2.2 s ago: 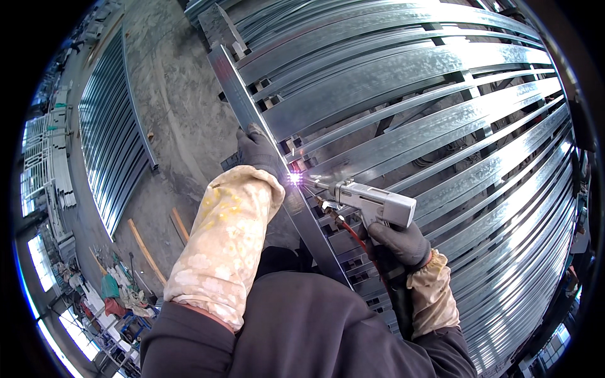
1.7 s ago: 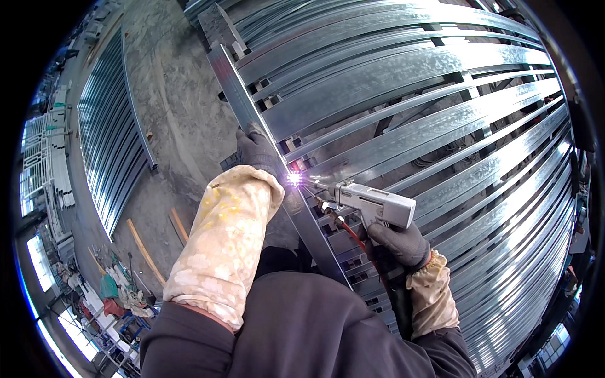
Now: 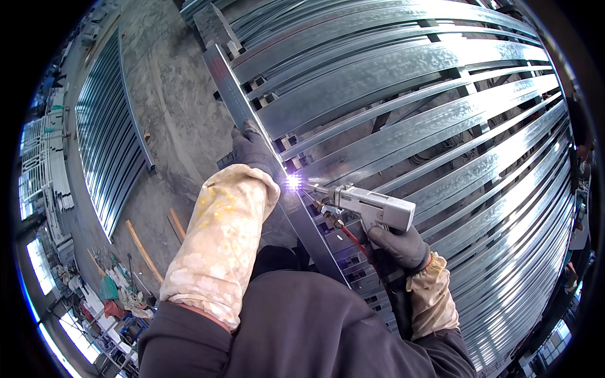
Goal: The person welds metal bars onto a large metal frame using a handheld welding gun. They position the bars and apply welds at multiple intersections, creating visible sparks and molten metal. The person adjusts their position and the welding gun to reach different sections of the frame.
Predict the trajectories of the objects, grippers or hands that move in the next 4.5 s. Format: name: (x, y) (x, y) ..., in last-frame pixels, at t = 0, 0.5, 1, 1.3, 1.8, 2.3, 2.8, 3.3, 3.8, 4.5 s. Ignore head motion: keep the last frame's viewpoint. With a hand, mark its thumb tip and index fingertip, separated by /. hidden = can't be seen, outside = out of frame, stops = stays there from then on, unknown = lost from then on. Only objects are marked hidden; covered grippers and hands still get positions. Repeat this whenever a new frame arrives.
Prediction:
silver handheld welding gun with hose: (372, 206) (373, 207) (375, 210) (374, 210) (375, 212) (375, 214) (376, 217) (377, 218) (379, 220) (381, 223)
right hand: (374, 231)/(363, 221) (373, 233)/(364, 223) (375, 235)/(366, 224) (375, 237)/(365, 225) (375, 237)/(366, 225) (376, 240)/(366, 228) (376, 242)/(367, 230) (378, 245)/(367, 230) (378, 247)/(369, 231) (381, 248)/(371, 242)

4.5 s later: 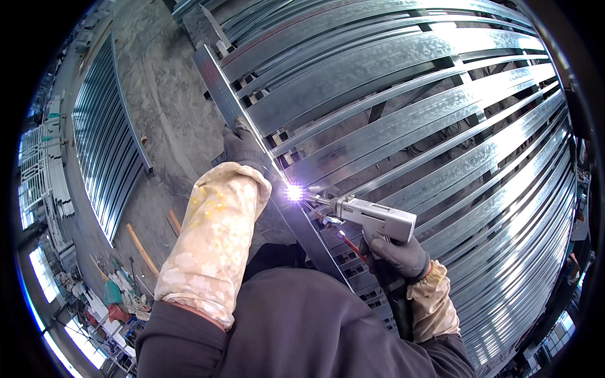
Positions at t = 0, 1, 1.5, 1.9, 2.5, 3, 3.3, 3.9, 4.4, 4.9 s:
silver handheld welding gun with hose: (373, 216) (374, 220) (375, 222) (376, 224) (377, 227) (384, 232) (375, 210) (367, 200) stops
right hand: (375, 242)/(365, 236) (377, 247)/(367, 238) (377, 249)/(367, 235) (377, 252)/(368, 234) (378, 255)/(369, 237) (384, 261)/(375, 235) (375, 241)/(365, 219) (366, 229)/(357, 216) stops

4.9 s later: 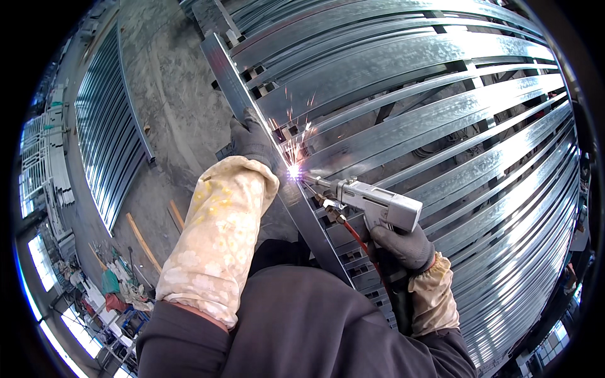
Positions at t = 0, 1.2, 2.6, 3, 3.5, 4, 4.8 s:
right hand: (375, 233)/(367, 218) (377, 233)/(369, 220) (377, 236)/(367, 223) (387, 234)/(377, 212) (378, 226)/(368, 207) (377, 225)/(368, 209) (382, 228)/(371, 205)

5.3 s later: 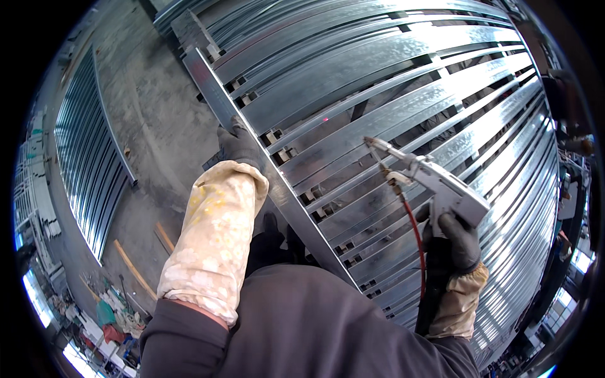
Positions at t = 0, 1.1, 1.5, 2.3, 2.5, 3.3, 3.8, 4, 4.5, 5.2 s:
silver handheld welding gun with hose: (442, 187) outside outside outside outside hidden hidden hidden (506, 298) (390, 231)
left hand: (235, 117)/(225, 126) (247, 108)/(242, 117) (320, 121)/(300, 110) (452, 298)/(455, 277) (451, 289)/(452, 266) (285, 171)/(276, 173) (290, 181)/(275, 179) (292, 173)/(277, 169) (289, 207)/(286, 204) (291, 211)/(279, 211)
right hand: (444, 218)/(436, 198) outside outside outside outside unknown

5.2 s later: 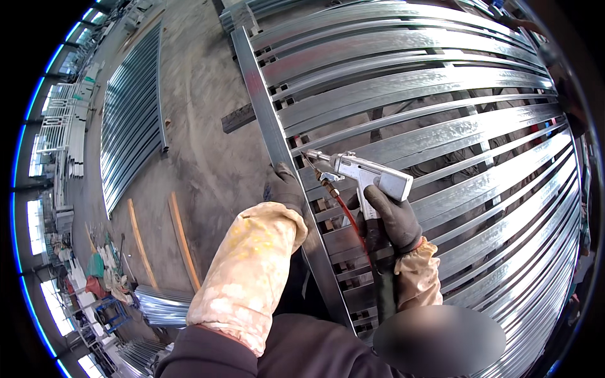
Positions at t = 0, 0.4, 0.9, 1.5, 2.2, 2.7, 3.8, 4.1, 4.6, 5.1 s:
silver handheld welding gun with hose: (368, 174) (359, 169) (356, 170) (356, 170) (356, 171) (358, 173) (370, 180) (377, 190) (369, 189) (364, 188)
right hand: (368, 187)/(358, 193) (360, 181)/(349, 191) (357, 183)/(349, 189) (355, 184)/(349, 194) (356, 186)/(351, 196) (357, 188)/(351, 199) (372, 195)/(364, 201) (376, 207)/(368, 216) (367, 208)/(360, 214) (363, 207)/(356, 211)

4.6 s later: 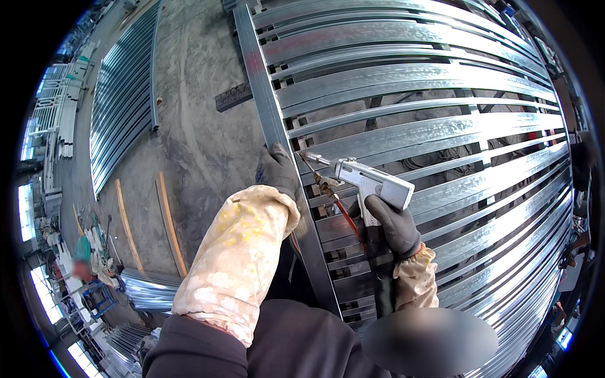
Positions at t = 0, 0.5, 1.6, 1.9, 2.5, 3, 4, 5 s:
silver handheld welding gun with hose: (370, 180) (365, 179) (366, 181) (367, 183) (367, 185) (368, 187) (369, 193) (372, 199)
right hand: (367, 200)/(358, 205) (363, 198)/(355, 202) (363, 202)/(354, 204) (363, 202)/(355, 210) (363, 205)/(356, 215) (365, 204)/(356, 209) (366, 214)/(357, 210) (367, 218)/(359, 218)

